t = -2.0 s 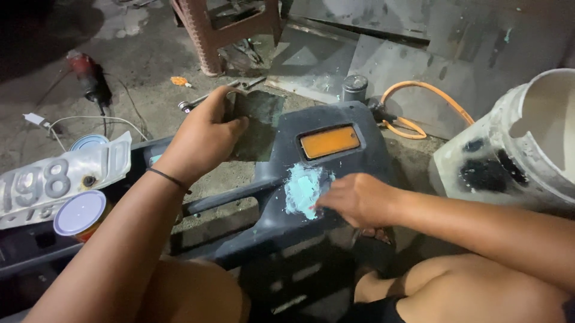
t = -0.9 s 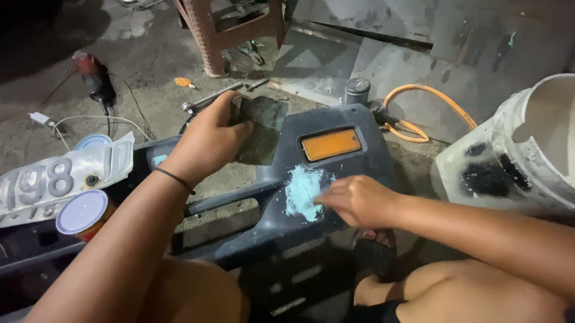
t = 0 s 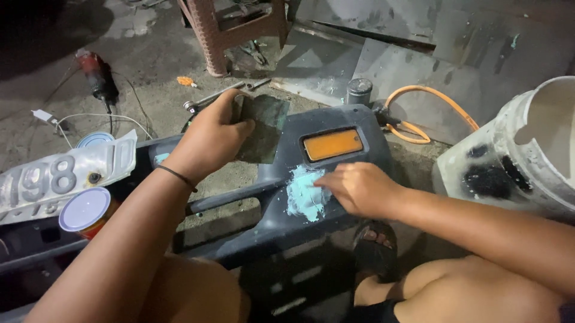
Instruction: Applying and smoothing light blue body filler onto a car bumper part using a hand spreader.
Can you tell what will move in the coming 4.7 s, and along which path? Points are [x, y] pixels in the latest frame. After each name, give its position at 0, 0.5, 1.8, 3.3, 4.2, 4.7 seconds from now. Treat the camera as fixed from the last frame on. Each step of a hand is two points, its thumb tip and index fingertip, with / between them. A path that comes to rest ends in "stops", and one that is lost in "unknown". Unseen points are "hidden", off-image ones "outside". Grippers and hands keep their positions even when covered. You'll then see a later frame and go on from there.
red plastic spreader: [313, 193] [310, 187] [310, 190] [314, 210] [330, 202] [310, 178]
right hand: [331, 188]/[317, 186] [322, 190]/[314, 188] [322, 192]/[313, 192] [327, 206]/[314, 211] [329, 225]/[325, 218] [321, 182]/[309, 178]

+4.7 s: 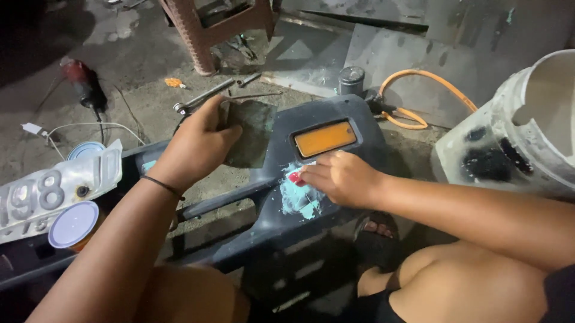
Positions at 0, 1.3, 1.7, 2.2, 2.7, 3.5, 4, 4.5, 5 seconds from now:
gray metal putty scraper: [248, 133] [246, 128] [244, 130] [246, 129] [245, 129] [245, 130] [246, 132] [229, 118] [211, 95]
red plastic spreader: [302, 176] [315, 213] [300, 180] [327, 193] [302, 185] [301, 177] [309, 214] [316, 128] [274, 86]
left hand: [234, 128]/[236, 103] [233, 125]/[236, 102] [232, 126]/[236, 105] [232, 125]/[235, 100] [231, 126]/[234, 101] [234, 124]/[234, 101] [234, 128]/[238, 106] [223, 115]/[220, 95] [196, 100]/[200, 94]
right hand: [314, 180]/[301, 176] [329, 214]/[319, 217] [310, 182]/[302, 181] [324, 216]/[319, 211] [320, 189]/[305, 188] [315, 182]/[304, 178] [323, 216]/[318, 215] [324, 125]/[313, 106] [287, 99]/[281, 77]

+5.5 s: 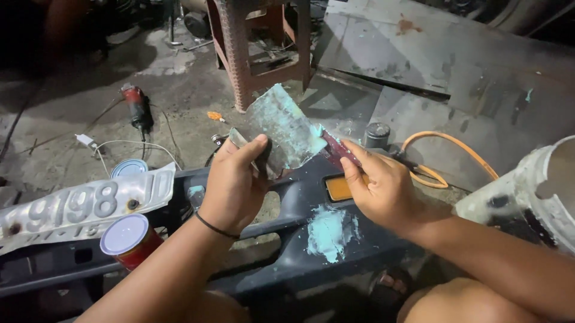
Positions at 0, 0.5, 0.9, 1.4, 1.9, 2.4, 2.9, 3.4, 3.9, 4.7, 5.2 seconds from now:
gray metal putty scraper: [278, 131] [291, 135] [310, 140] [308, 177] [295, 180] [280, 155] [308, 153] [310, 147] [308, 158] [292, 169] [295, 153]
red plastic spreader: [340, 151] [352, 160] [361, 173] [348, 172] [335, 196] [347, 227] [366, 165] [359, 168] [380, 165] [344, 203] [366, 168]
left hand: [265, 138]/[266, 132] [279, 140]/[276, 134] [291, 146]/[290, 143] [303, 173]/[299, 160] [289, 175]/[286, 168] [274, 149]/[270, 135] [293, 154]/[293, 144] [296, 149]/[295, 142] [300, 155]/[302, 143] [286, 165]/[285, 157] [283, 149]/[282, 139]
right hand: [346, 162]/[344, 144] [364, 174]/[358, 156] [370, 182]/[358, 161] [381, 178]/[358, 172] [367, 194]/[338, 192] [353, 221]/[336, 215] [371, 178]/[374, 153] [369, 179]/[365, 164] [391, 165]/[385, 150] [349, 195]/[338, 193] [375, 173]/[376, 157]

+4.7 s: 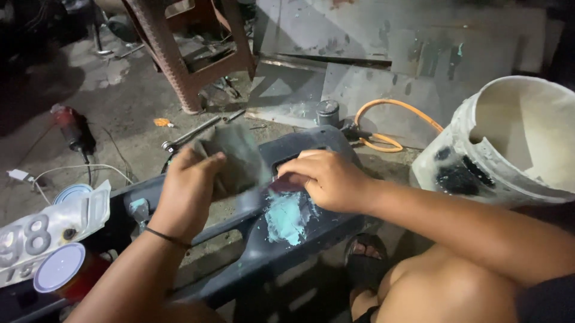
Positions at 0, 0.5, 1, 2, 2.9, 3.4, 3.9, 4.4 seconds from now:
gray metal putty scraper: [232, 160] [227, 143] [248, 142] [251, 140] [257, 169] [229, 140] [236, 133] [238, 132]
red plastic spreader: [287, 183] [298, 144] [291, 138] [309, 130] [281, 142] [296, 163] [294, 142] [296, 144]
left hand: [223, 158]/[223, 150] [211, 141]/[210, 132] [229, 147]/[228, 142] [230, 148]/[233, 134] [250, 163]/[253, 150] [223, 142]/[225, 127] [220, 138]/[216, 132] [223, 140]/[217, 134]
right hand: [290, 174]/[279, 175] [308, 148]/[306, 131] [305, 151]/[290, 137] [316, 134]/[312, 118] [306, 144]/[295, 140] [305, 156]/[293, 145] [300, 151]/[310, 150] [301, 151]/[306, 152]

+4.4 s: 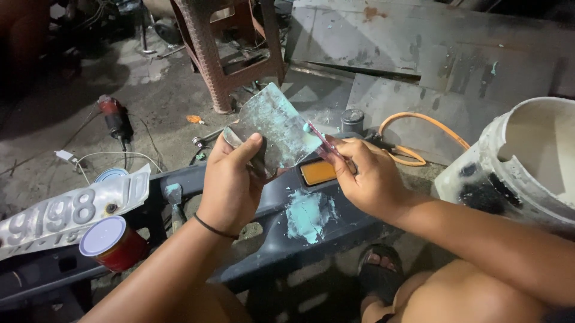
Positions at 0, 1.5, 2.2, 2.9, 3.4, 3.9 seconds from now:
gray metal putty scraper: [273, 131] [279, 166] [241, 137] [245, 136] [246, 139] [251, 139]
red plastic spreader: [326, 146] [325, 176] [305, 193] [314, 234] [302, 205] [327, 215]
left hand: [259, 136]/[254, 131] [274, 159]/[274, 152] [237, 136]/[235, 117] [242, 136]/[239, 114] [242, 136]/[241, 117] [243, 139]/[244, 121]
right hand: [329, 154]/[335, 155] [326, 167]/[320, 151] [316, 201]/[305, 196] [319, 237]/[322, 234] [310, 212]/[307, 207] [326, 233]/[312, 226]

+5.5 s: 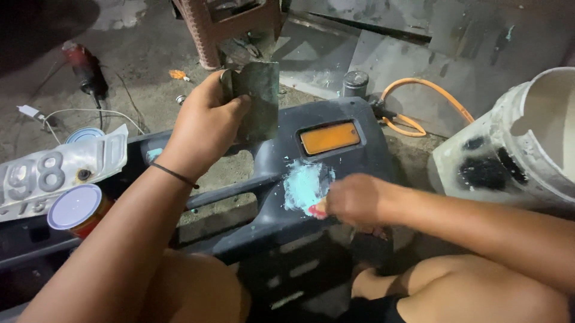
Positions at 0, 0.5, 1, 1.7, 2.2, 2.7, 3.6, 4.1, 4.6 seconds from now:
gray metal putty scraper: [252, 100] [252, 104] [252, 104] [250, 93] [218, 93] [217, 83] [253, 107] [267, 117] [253, 92]
red plastic spreader: [319, 209] [305, 170] [309, 193] [328, 146] [284, 90] [274, 92] [312, 83] [303, 122] [351, 111]
left hand: [247, 100]/[250, 80] [249, 102]/[251, 83] [248, 100]/[249, 80] [241, 93]/[240, 72] [200, 98]/[203, 86] [201, 87]/[202, 81] [247, 106]/[248, 84] [260, 110]/[258, 90] [246, 89]/[242, 74]
right hand: [334, 210]/[323, 205] [315, 177]/[312, 174] [315, 199]/[319, 198] [334, 152]/[323, 139] [298, 101]/[290, 74] [280, 102]/[270, 83] [333, 86]/[319, 73] [333, 125]/[311, 122] [363, 111]/[360, 91]

